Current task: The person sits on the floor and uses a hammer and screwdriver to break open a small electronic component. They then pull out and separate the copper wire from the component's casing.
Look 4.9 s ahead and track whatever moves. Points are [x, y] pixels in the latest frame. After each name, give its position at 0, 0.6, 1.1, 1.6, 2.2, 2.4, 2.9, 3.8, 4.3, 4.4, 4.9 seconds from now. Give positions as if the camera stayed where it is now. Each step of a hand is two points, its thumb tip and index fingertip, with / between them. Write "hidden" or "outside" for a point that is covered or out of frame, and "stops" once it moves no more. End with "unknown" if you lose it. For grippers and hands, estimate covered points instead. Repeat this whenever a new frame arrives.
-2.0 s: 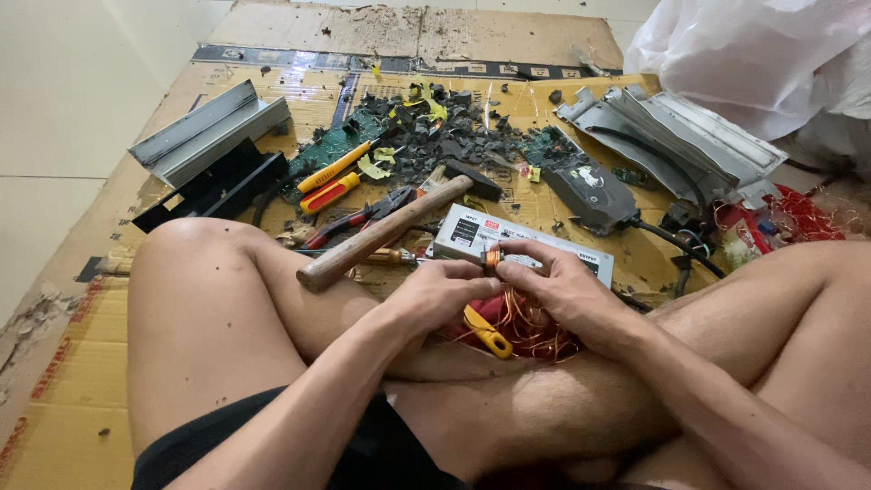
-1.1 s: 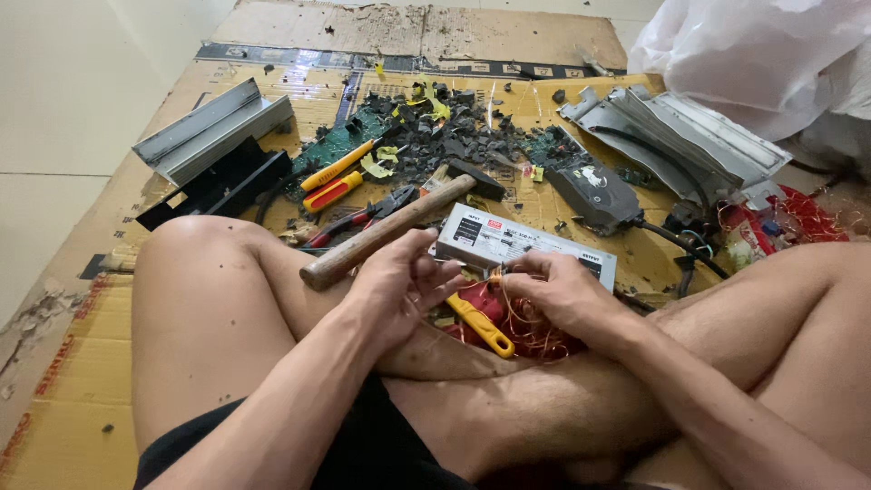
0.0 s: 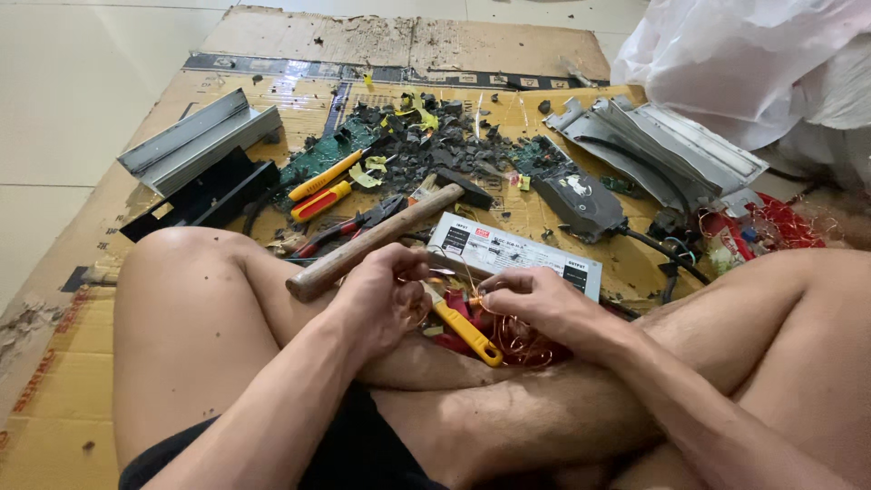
small black bobbin with copper winding: [478, 299] [498, 262] [488, 282] [487, 284] [500, 259] [495, 275] [495, 270] [479, 297] [537, 237] [520, 248] [494, 263]
tangle of copper wire: [512, 331] [521, 311] [524, 326] [523, 324] [528, 307] [522, 322] [524, 314] [517, 334] [551, 298] [542, 306] [524, 309]
left hand: [419, 253]/[426, 254] [493, 282]/[486, 300] [454, 266]/[447, 268] [417, 259]/[424, 260] [460, 275]/[467, 290] [497, 314]/[483, 327] [487, 307]/[481, 326] [431, 247]/[445, 254] [466, 281]/[459, 287] [457, 258]/[447, 264] [482, 294]/[442, 214]
right hand: [478, 301]/[476, 296] [492, 263]/[491, 265] [489, 289]/[482, 295] [486, 286]/[485, 292] [508, 254]/[501, 265] [483, 279]/[487, 273] [491, 264]/[485, 278] [484, 298]/[475, 308] [557, 236]/[538, 249] [537, 240]/[522, 253] [507, 257]/[498, 269]

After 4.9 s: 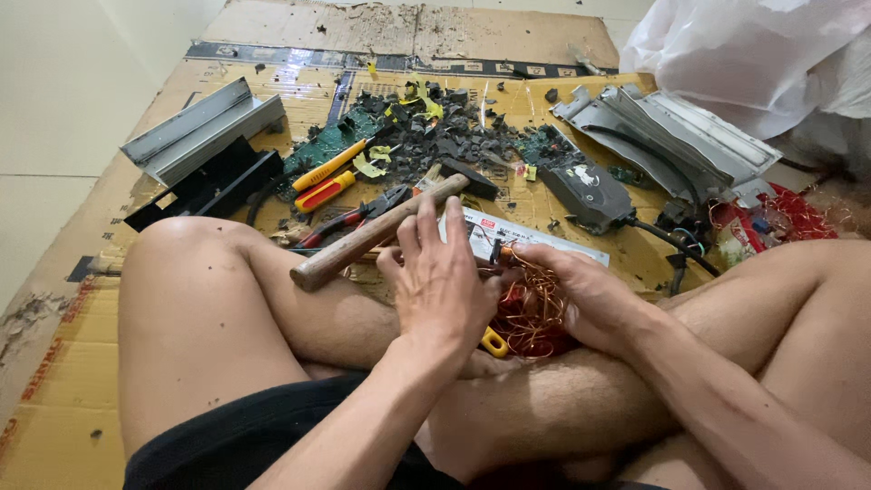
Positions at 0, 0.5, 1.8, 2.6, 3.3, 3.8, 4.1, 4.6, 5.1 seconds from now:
small black bobbin with copper winding: [502, 253] [501, 255] [505, 259] [497, 243] [465, 219] [499, 226] [490, 246] [490, 244] [525, 288]
tangle of copper wire: [532, 299] [532, 303] [532, 306] [526, 308] [534, 297] [525, 305] [538, 294] [540, 302] [565, 304]
left hand: [490, 284]/[450, 203] [495, 281]/[484, 277] [436, 228]/[435, 240] [496, 254]/[486, 253] [461, 216]/[466, 230] [501, 228]/[504, 247] [492, 247]/[482, 259] [491, 246]/[480, 251] [520, 288]/[515, 281]
right hand: [515, 247]/[506, 260] [505, 246]/[493, 260] [514, 250]/[491, 268] [536, 221]/[505, 271] [525, 229]/[534, 230] [505, 259]/[496, 271] [554, 225]/[537, 254] [549, 239]/[565, 253] [594, 210]/[588, 237]

